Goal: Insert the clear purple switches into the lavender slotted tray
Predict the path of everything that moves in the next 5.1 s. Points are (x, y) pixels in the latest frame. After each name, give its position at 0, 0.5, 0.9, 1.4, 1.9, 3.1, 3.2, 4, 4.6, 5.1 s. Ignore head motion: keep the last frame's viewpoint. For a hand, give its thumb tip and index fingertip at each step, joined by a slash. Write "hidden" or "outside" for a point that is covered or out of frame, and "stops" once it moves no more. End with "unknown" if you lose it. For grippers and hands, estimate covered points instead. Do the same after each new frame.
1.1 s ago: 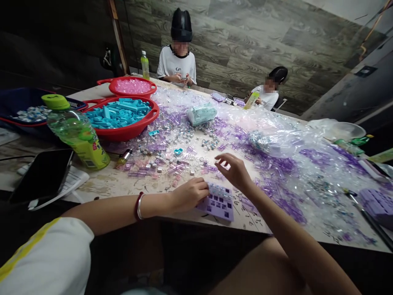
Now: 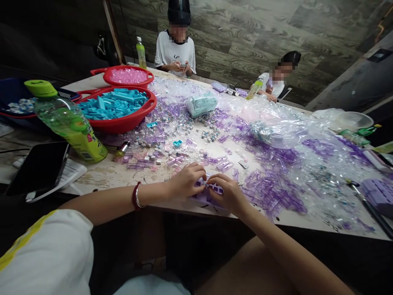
lavender slotted tray: (208, 190) (207, 190) (206, 192) (212, 192) stops
left hand: (207, 185)/(205, 182) (207, 185)/(207, 188) (207, 185)/(208, 190) (204, 177)/(210, 177) (183, 131)/(189, 132) (186, 133)/(189, 132) (188, 132)/(189, 130) (213, 179)/(219, 183) (214, 192)/(218, 193) (215, 192)/(215, 191)
right hand: (210, 187)/(206, 185) (208, 186)/(204, 190) (208, 186)/(200, 190) (216, 160)/(214, 157) (209, 155)/(206, 154) (230, 188)/(222, 186) (229, 187)/(221, 186) (232, 186)/(227, 185) (234, 183)/(229, 182) (234, 183)/(229, 181)

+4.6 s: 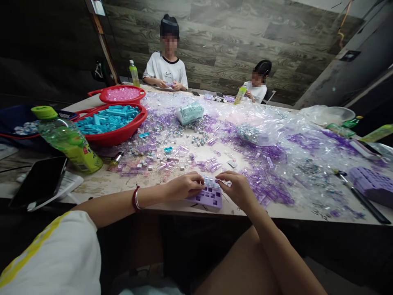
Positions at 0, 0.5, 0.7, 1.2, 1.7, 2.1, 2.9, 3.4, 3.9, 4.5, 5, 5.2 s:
left hand: (202, 191)/(206, 192) (202, 191)/(203, 190) (202, 190)/(204, 189) (202, 188)/(202, 189) (201, 190)/(203, 182) (199, 188)/(199, 184) (200, 185)/(199, 191) (200, 189)/(200, 191) (200, 189)/(197, 192) (175, 137)/(178, 139) unknown
right hand: (219, 180)/(214, 180) (219, 181)/(214, 179) (219, 181)/(214, 179) (218, 181)/(213, 180) (206, 186)/(203, 185) (202, 188)/(199, 187) (201, 186)/(199, 194) (232, 157)/(230, 154) (228, 153)/(227, 150) (222, 179)/(221, 179) (223, 187)/(221, 187) (223, 188)/(221, 187)

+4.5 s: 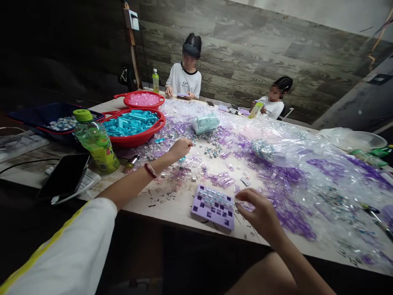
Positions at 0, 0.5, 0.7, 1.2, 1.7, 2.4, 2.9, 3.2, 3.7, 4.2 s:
clear purple switch: (236, 201) (237, 207) (238, 208) (236, 208) (233, 206) (233, 207) (233, 206) (232, 206) (219, 201) hidden
right hand: (238, 200)/(237, 199) (237, 208)/(235, 207) (237, 209)/(235, 207) (236, 210)/(235, 208) (234, 208)/(232, 207) (234, 208)/(231, 207) (234, 208)/(231, 206) (233, 208)/(230, 206) (220, 205)/(218, 204) (220, 205)/(215, 206)

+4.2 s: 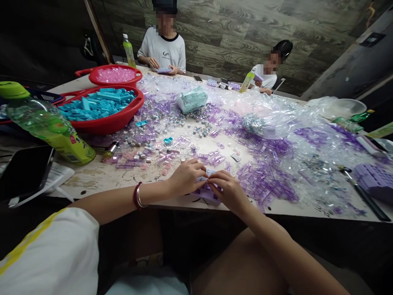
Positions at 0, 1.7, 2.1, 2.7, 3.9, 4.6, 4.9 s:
clear purple switch: hidden hidden (246, 176) (245, 181) (243, 182) (241, 182) (239, 181)
left hand: (208, 181)/(207, 179) (193, 131)/(194, 129) (199, 131)/(200, 132) (215, 191)/(214, 195) (213, 184)/(212, 183) stops
right hand: (210, 182)/(205, 185) (238, 148)/(237, 144) (249, 180)/(246, 174) (247, 183)/(245, 179) (245, 184)/(242, 180) (244, 184)/(242, 180) (241, 184)/(239, 179)

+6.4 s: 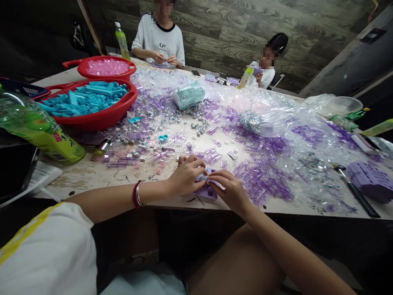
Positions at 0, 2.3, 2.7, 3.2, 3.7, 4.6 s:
left hand: (207, 179)/(206, 177) (206, 178)/(210, 175) (208, 178)/(211, 175) (199, 135)/(199, 134) (211, 141)/(210, 141) (184, 175)/(191, 173)

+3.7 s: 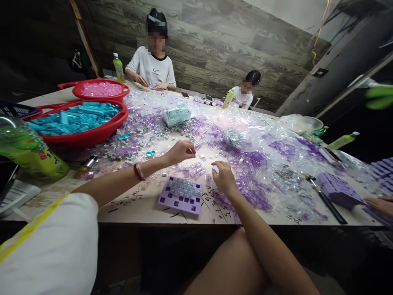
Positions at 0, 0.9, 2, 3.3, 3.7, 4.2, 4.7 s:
left hand: (194, 156)/(194, 156) (167, 189)/(173, 187) (177, 199)/(179, 200) (176, 209)/(182, 192) (176, 210)/(183, 195) (176, 208)/(185, 200) (178, 206)/(185, 202)
right hand: (215, 168)/(211, 164) (208, 160)/(205, 153) (186, 205)/(182, 205) (191, 197)/(188, 194) (188, 197)/(185, 197) (188, 199)/(186, 201) (188, 198)/(185, 202)

